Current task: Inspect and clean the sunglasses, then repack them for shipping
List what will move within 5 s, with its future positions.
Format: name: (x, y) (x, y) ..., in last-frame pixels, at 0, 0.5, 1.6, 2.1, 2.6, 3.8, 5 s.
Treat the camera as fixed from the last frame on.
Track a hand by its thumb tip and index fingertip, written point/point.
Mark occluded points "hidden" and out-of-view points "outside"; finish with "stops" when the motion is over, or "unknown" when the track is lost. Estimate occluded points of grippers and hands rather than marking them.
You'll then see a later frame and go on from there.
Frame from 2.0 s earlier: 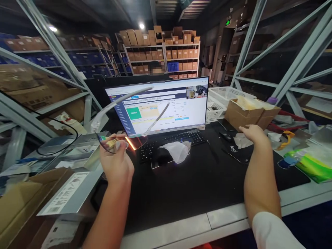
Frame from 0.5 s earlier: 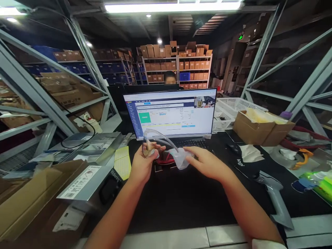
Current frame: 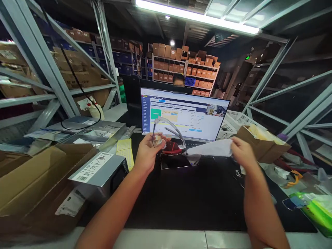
sunglasses with mirrored lens: (168, 140) (175, 141) (186, 157) (183, 159) (190, 166) (203, 183) (197, 162)
thin white protective sleeve: (212, 149) (224, 182) (194, 170) (192, 164) (189, 153) (189, 178) (191, 152)
left hand: (166, 140)/(162, 134) (172, 144)/(168, 138) (187, 155)/(185, 152) (187, 160)/(180, 156) (187, 161)/(182, 159) (198, 180)/(203, 169) (190, 162)/(191, 156)
right hand: (232, 143)/(227, 144) (231, 174)/(235, 180) (197, 156)/(198, 167) (197, 152)/(197, 161) (187, 154)/(187, 156) (195, 172)/(198, 176) (186, 153)/(185, 160)

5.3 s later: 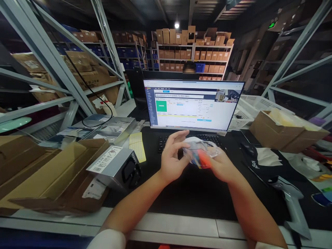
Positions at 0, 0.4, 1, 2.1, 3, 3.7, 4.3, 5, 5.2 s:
sunglasses with mirrored lens: (200, 156) (199, 154) (205, 164) (203, 143) (199, 147) hidden hidden hidden hidden
thin white protective sleeve: (196, 145) (195, 145) (203, 165) (201, 152) (196, 160) (201, 156) (200, 162) (193, 158) (191, 158)
left hand: (194, 154)/(192, 147) (194, 153)/(193, 146) (203, 165)/(207, 153) (189, 149)/(191, 148) (190, 151)/(193, 151) (188, 150)/(191, 151) (193, 160)/(185, 165) (187, 153)/(182, 157) (187, 148)/(179, 154)
right hand: (199, 151)/(202, 162) (198, 152)/(201, 160) (198, 159)/(201, 162) (203, 140)/(203, 143) (205, 140)/(207, 148) (210, 138)/(213, 147) (202, 141)/(206, 150) (197, 145)/(199, 152) (198, 152)/(192, 144)

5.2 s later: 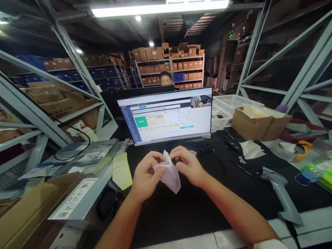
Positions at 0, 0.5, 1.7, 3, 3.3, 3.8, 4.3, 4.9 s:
thin white protective sleeve: (169, 174) (161, 202) (205, 165) (193, 163) (185, 171) (190, 163) (181, 153) (177, 159)
grey pouch with blue drawstring: (192, 153) (192, 153) (177, 148) (182, 176) (184, 179) (173, 172) (163, 159) (161, 163)
left hand: (164, 164)/(157, 172) (173, 166)/(166, 169) (168, 133)/(172, 132) (177, 181)/(185, 158) (183, 180)/(190, 160) (175, 170)/(176, 155) (160, 156)/(160, 145) (168, 167)/(165, 149)
right hand: (173, 166)/(169, 158) (160, 183)/(157, 181) (201, 145)/(192, 137) (212, 146)/(210, 159) (182, 158)/(191, 170) (206, 144)/(199, 156) (192, 154)/(186, 141) (184, 153)/(177, 147)

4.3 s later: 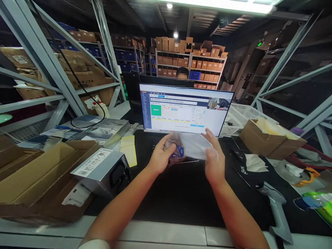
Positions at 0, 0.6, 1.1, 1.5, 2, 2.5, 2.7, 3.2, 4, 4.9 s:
thin white protective sleeve: (196, 147) (191, 151) (189, 153) (183, 154) (189, 156) (191, 153) (194, 151) (197, 155) (184, 148) (188, 149)
grey pouch with blue drawstring: (175, 149) (175, 152) (172, 145) (180, 137) (175, 143) (185, 137) (187, 138) (190, 136) (183, 149) (186, 151)
left hand: (176, 145)/(176, 135) (182, 156)/(181, 140) (173, 150)/(171, 135) (169, 141)/(170, 142) (179, 154)/(184, 153) (178, 147)/(179, 146) (180, 150)/(184, 149) (195, 162)/(189, 147) (181, 149)/(179, 139) (180, 152)/(183, 143)
right hand: (208, 150)/(203, 137) (200, 147)/(193, 141) (196, 155)/(180, 150) (181, 163)/(180, 145) (183, 154)/(181, 152) (192, 147)/(188, 149) (194, 146)/(189, 147) (200, 144)/(195, 147) (186, 153)/(184, 149) (192, 154)/(190, 148)

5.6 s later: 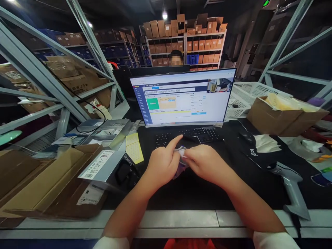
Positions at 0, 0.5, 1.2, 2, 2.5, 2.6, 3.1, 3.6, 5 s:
thin white protective sleeve: (182, 154) (187, 155) (184, 150) (181, 146) hidden hidden hidden hidden hidden
grey pouch with blue drawstring: (180, 165) (183, 165) (185, 153) (184, 144) (190, 146) (191, 146) (190, 148) (190, 157) (185, 181)
left hand: (176, 152)/(182, 137) (184, 148)/(189, 146) (179, 149)/(177, 149) (182, 150)/(169, 150) (186, 155)/(188, 134) (185, 154)/(188, 133) (185, 143)/(190, 142) (178, 149)/(181, 149) (177, 143)/(176, 140)
right hand: (184, 157)/(188, 163) (185, 158)/(184, 159) (196, 149)/(197, 151) (198, 143)/(191, 138) (202, 145)/(200, 144) (204, 145)/(203, 144) (201, 143)/(199, 145) (200, 153)/(196, 155) (188, 157)/(191, 160)

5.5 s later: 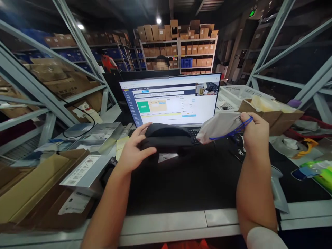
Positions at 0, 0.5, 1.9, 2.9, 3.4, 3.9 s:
grey pouch with blue drawstring: (222, 126) (209, 131) (182, 183) (177, 185) stops
black zippered glasses case: (167, 138) (182, 183) (179, 195) (174, 198) (180, 195) (179, 195)
left hand: (160, 147)/(155, 145) (171, 189)/(167, 196) (171, 203)/(172, 171) (171, 196)/(177, 187) (169, 198)/(174, 197) (166, 193)/(174, 186)
right hand: (243, 112)/(238, 116) (230, 119)/(226, 121) (198, 180)/(191, 172) (179, 215)/(170, 206) (200, 179)/(195, 177) (182, 172)/(186, 180)

